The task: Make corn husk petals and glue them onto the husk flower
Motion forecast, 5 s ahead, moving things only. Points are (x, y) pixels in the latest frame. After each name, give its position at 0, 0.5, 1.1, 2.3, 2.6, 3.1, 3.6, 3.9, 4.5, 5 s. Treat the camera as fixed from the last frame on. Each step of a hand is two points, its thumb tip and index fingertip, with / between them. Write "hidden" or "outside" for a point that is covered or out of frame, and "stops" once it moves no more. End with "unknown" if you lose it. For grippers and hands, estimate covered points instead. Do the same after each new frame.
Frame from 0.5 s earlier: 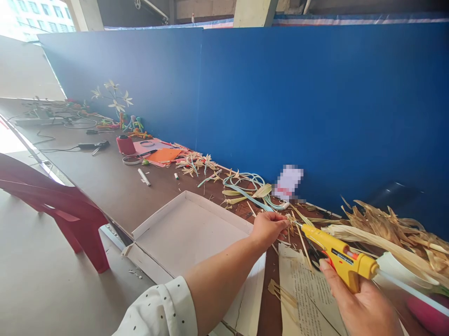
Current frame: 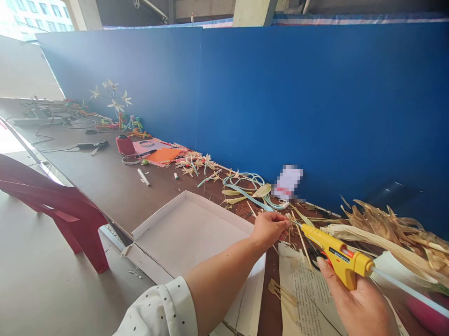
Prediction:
yellow hot glue gun: (340, 254) (337, 253) (337, 254) (341, 256) stops
right hand: (320, 260)/(327, 260) (319, 260)/(325, 259) (319, 262)/(326, 258) (324, 264)/(330, 266) (325, 265)/(332, 272) (326, 265)/(334, 269) (327, 268)/(337, 279) (326, 268)/(336, 281) (323, 267)/(330, 265) (326, 265)/(332, 267)

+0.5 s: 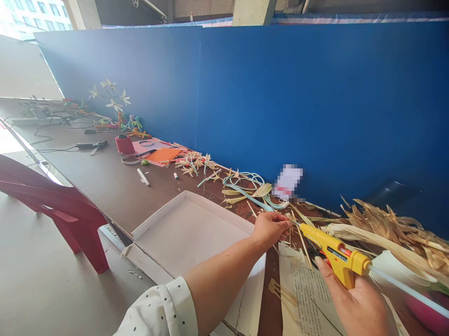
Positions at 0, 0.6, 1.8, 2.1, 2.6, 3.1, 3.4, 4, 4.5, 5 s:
yellow hot glue gun: (337, 253) (338, 253) (341, 256) (342, 257) (344, 259) (346, 260) (345, 260) (341, 257) (344, 258) (346, 262)
right hand: (319, 260)/(326, 259) (320, 261)/(326, 258) (324, 264)/(330, 265) (325, 265)/(333, 271) (326, 265)/(334, 268) (327, 268)/(337, 279) (327, 268)/(336, 281) (323, 267)/(330, 264) (326, 264)/(332, 266) (327, 270)/(339, 282)

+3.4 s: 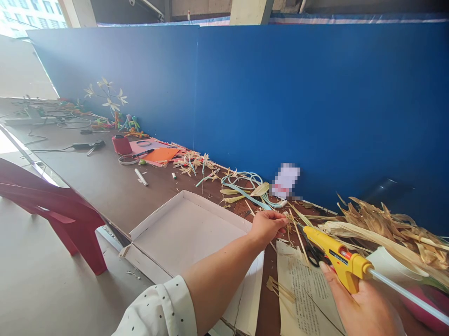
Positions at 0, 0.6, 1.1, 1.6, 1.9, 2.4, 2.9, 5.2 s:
small corn husk flower: (289, 219) (289, 220) (289, 219) (289, 219) (288, 219) (289, 219) (289, 219) (268, 200)
left hand: (289, 220)/(288, 221) (291, 220)/(289, 221) (291, 220)/(290, 222) (290, 220)/(289, 222) (290, 220)/(288, 222) (290, 220)/(288, 222) (290, 219)/(288, 221) (273, 199)/(270, 201)
right hand: (323, 264)/(332, 277) (320, 264)/(326, 261) (322, 261)/(329, 263) (324, 266)/(335, 279) (326, 267)/(331, 275) stops

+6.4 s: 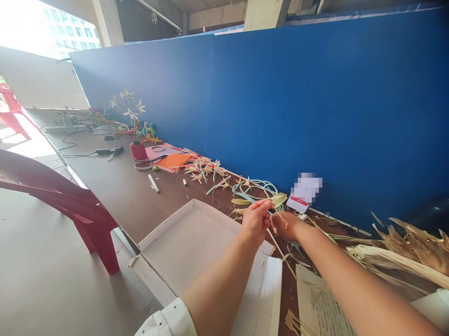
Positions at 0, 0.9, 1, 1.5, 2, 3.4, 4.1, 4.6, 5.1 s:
small corn husk flower: (270, 202) (277, 211) (279, 212) (279, 213) (273, 208) (289, 224) (293, 226) stops
left hand: (273, 201)/(270, 200) (281, 208)/(277, 210) (283, 210)/(278, 212) (284, 214)/(281, 216) (275, 208)/(274, 208) (289, 223)/(288, 224) (298, 225)/(293, 225) (301, 225)/(295, 226) (302, 225)/(295, 225)
right hand: (276, 228)/(278, 233) (297, 230)/(296, 231) (300, 231)/(299, 232) (305, 235)/(304, 234) (281, 230)/(280, 231) (306, 230)/(303, 230) stops

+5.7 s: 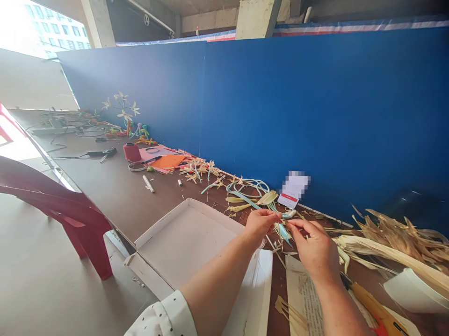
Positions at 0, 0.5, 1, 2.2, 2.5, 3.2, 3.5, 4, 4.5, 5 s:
right hand: (290, 223)/(289, 222) (307, 215)/(302, 216) (295, 220)/(287, 219) (290, 225)/(288, 221) (289, 227)/(288, 227) (289, 225)/(287, 228) (287, 226)/(286, 228) (284, 225)/(284, 226) (282, 224)/(282, 224) (285, 224)/(286, 225)

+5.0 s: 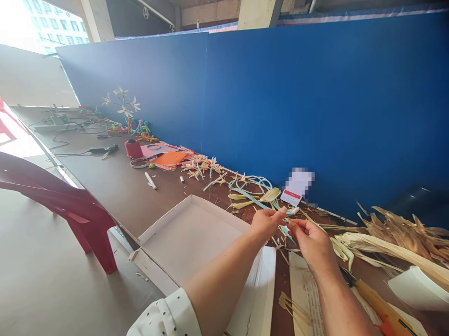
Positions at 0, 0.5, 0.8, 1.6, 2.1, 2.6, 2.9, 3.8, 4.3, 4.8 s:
small corn husk flower: (287, 221) (284, 222) (284, 222) (284, 219) (286, 220) (287, 219) (286, 218) (290, 219) (291, 221) (297, 221)
left hand: (287, 208)/(286, 222) (286, 217)/(281, 220) (285, 216)/(280, 220) (285, 210)/(285, 214) (286, 215)/(288, 218) (288, 218)/(286, 216) (288, 216)/(286, 215) (289, 222)/(288, 224) (290, 224)/(289, 226) (302, 228)/(295, 226)
right hand: (289, 221)/(289, 222) (285, 220)/(285, 221) (284, 221)/(285, 219) (289, 221)/(290, 218) (288, 221)/(289, 218) (287, 221)/(286, 217) (285, 220)/(285, 216) (291, 217)/(292, 216) (293, 219)/(292, 217) (299, 216)/(297, 218)

